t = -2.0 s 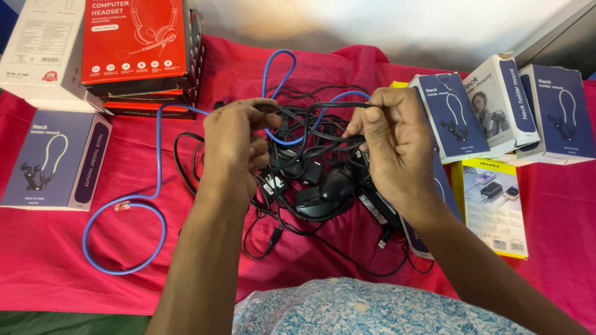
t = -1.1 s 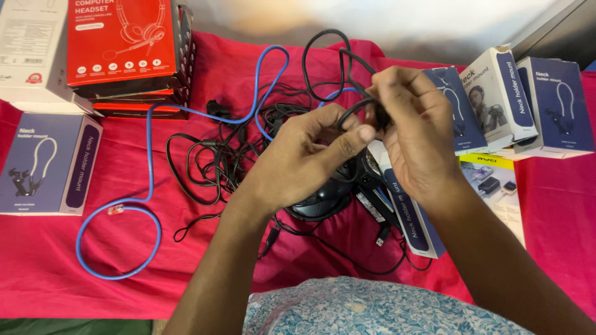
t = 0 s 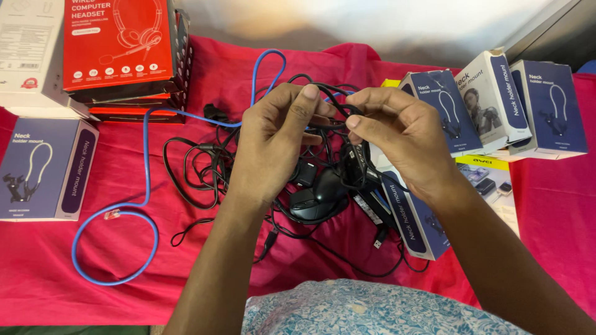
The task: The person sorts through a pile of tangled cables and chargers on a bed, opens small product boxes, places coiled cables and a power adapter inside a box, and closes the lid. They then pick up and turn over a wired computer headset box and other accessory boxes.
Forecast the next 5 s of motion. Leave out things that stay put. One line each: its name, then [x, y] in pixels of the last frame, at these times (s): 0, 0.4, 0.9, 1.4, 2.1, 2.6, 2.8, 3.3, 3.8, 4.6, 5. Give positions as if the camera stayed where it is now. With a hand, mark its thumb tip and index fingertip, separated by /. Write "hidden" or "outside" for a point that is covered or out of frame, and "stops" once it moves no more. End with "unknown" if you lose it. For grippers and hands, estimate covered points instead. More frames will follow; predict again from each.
black charger cable: [335, 104] [334, 111] [332, 115] [338, 118] [332, 118] [336, 94] [331, 100] [317, 111] [342, 118] [373, 123] [378, 123]
left hand: [311, 91]/[326, 105] [301, 93]/[321, 108] [304, 96]/[320, 113] [313, 104]/[328, 120] [341, 135]/[346, 136] [305, 80]/[311, 88] [273, 79]/[292, 85] [262, 77]/[278, 89] [286, 85]/[297, 113] [342, 150]/[329, 98] [329, 151]/[322, 133]
right hand: [353, 123]/[348, 104] [350, 131]/[348, 107] [351, 133]/[347, 109] [356, 132]/[357, 111] [358, 129]/[355, 109] [362, 107]/[374, 94] [348, 122]/[368, 99] [364, 130]/[358, 142] [411, 98]/[397, 116] [405, 100]/[388, 111] [413, 101]/[384, 110]

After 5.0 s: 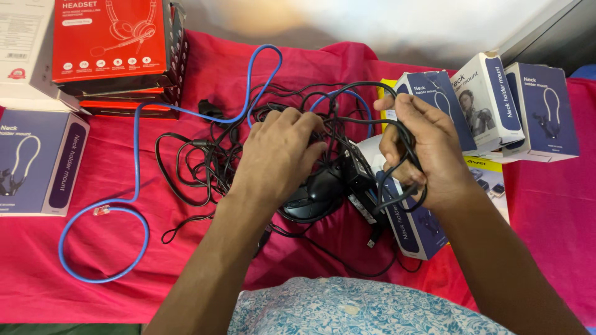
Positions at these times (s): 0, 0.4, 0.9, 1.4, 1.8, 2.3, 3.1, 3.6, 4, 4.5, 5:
black charger cable: [372, 119] [367, 112] [356, 119] [326, 60] [282, 61] [346, 79] [339, 54] [322, 79] [341, 112] [326, 113] [317, 117]
left hand: [324, 147]/[317, 128] [330, 133]/[314, 99] [322, 132]/[311, 129] [306, 76]/[310, 64] [258, 68]/[274, 72] [334, 88]/[334, 82] [213, 56]/[230, 68] [232, 51]/[244, 58] [341, 107]/[348, 112] [241, 74]/[241, 69] [154, 62]/[189, 82]
right hand: [408, 97]/[379, 106] [417, 97]/[382, 94] [377, 134]/[375, 93] [375, 127]/[365, 136] [360, 142]/[355, 153] [372, 123]/[386, 109] [447, 85]/[455, 105] [431, 112]/[434, 126] [363, 129]/[351, 105] [395, 118]/[385, 114] [399, 120]/[387, 122]

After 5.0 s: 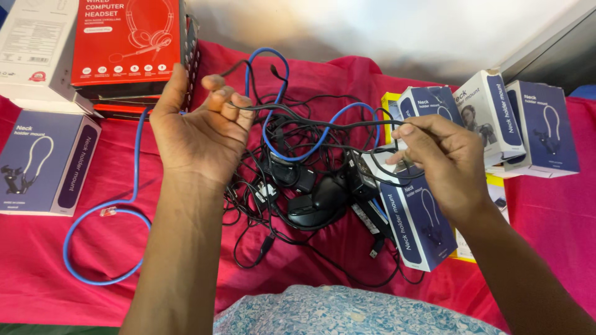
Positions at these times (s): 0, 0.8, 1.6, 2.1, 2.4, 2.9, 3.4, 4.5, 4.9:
black charger cable: [326, 124] [353, 141] [380, 141] [297, 97] [293, 97] [336, 78] [342, 74] [315, 72] [304, 58]
left hand: [172, 67]/[204, 87] [206, 152]/[213, 150] [363, 125]/[338, 157] [137, 31]/[160, 88] [69, 49]/[114, 95] [130, 81]/[147, 98] [259, 53]/[226, 28] [258, 41]/[258, 99] [113, 25]/[121, 73]
right hand: [405, 128]/[393, 131] [406, 112]/[395, 116] [356, 171]/[366, 176] [386, 127]/[413, 89] [384, 120]/[383, 118] [439, 65]/[428, 60] [477, 20]/[456, 23] [358, 104]/[350, 93] [458, 75]/[464, 96]

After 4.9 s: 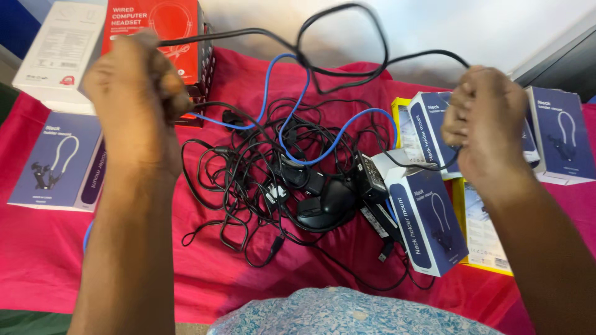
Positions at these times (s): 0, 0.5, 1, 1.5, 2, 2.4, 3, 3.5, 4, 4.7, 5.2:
black charger cable: [317, 61] [323, 94] [381, 92] [386, 131] [350, 89] [372, 61] [325, 73] [281, 103] [307, 99] [214, 182] [214, 182]
black power adapter brick: [370, 179] [370, 179] [370, 179] [370, 179] [370, 179] [374, 178] [358, 165] [353, 161] [382, 168] [367, 172] [367, 172]
left hand: [141, 30]/[146, 73] outside/[10, 86] [181, 129]/[157, 117] [387, 119]/[374, 131] [305, 29]/[291, 80] [278, 85]/[274, 66] [351, 123]/[354, 122] [312, 106]/[326, 117] [269, 139]/[264, 131] [300, 161]/[285, 144] [307, 159]/[297, 146]
right hand: [468, 77]/[474, 98] [546, 112]/[541, 124] [507, 100]/[499, 117] [394, 131]/[388, 150] [379, 146]/[377, 155] [429, 64]/[409, 72] [409, 71]/[394, 51] [348, 170]/[345, 145] [377, 149]/[374, 138] [421, 217]/[444, 167] [406, 228]/[452, 165]

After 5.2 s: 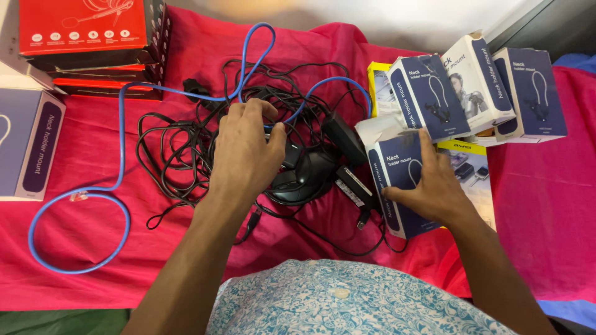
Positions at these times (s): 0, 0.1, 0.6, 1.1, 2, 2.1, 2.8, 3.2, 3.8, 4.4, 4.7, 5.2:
blue neck holder mount box: [405, 182] [402, 180] [366, 134] [343, 155] [349, 157] [351, 157] [348, 159] [348, 162] [342, 169] [332, 147] [348, 148] [368, 152]
left hand: [281, 127]/[269, 113] [281, 126]/[269, 112] [346, 116]/[329, 74] [327, 119]/[332, 89] [313, 125]/[305, 40] [315, 124]/[306, 41] [319, 85]/[324, 79] [316, 82]/[323, 79] [322, 93]/[319, 103] [291, 68]/[292, 83] [305, 78]/[307, 81] [337, 124]/[329, 88]
right hand: [384, 194]/[428, 129] [386, 191]/[430, 124] [334, 170]/[411, 71] [360, 138]/[374, 101] [357, 138]/[367, 89] [358, 135]/[378, 82] [366, 116]/[380, 69] [369, 107]/[377, 69] [373, 112]/[374, 101] [346, 161]/[352, 108] [368, 154]/[367, 120] [393, 155]/[392, 126]

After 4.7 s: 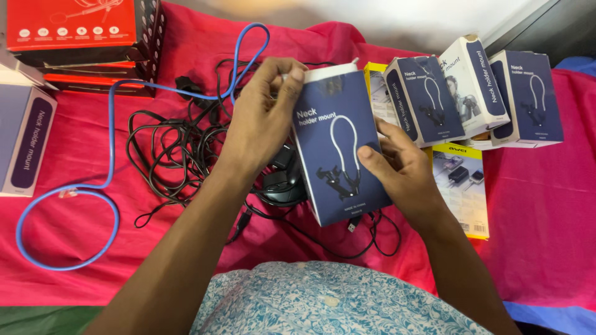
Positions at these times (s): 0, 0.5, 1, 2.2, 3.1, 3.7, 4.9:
blue neck holder mount box: [340, 146] [361, 151] [361, 152] [433, 95] [424, 94] [425, 89] [425, 89]
left hand: [298, 74]/[301, 78] [330, 122]/[323, 85] [330, 126]/[322, 83] [418, 165]/[414, 125] [391, 161]/[388, 137] [339, 159]/[343, 142] [189, 162]/[194, 149]
right hand: [362, 152]/[363, 118] [388, 153]/[388, 124] [392, 148]/[391, 129] [485, 123]/[484, 122] [405, 146]/[432, 116] [383, 133]/[398, 116] [248, 173]/[246, 149]

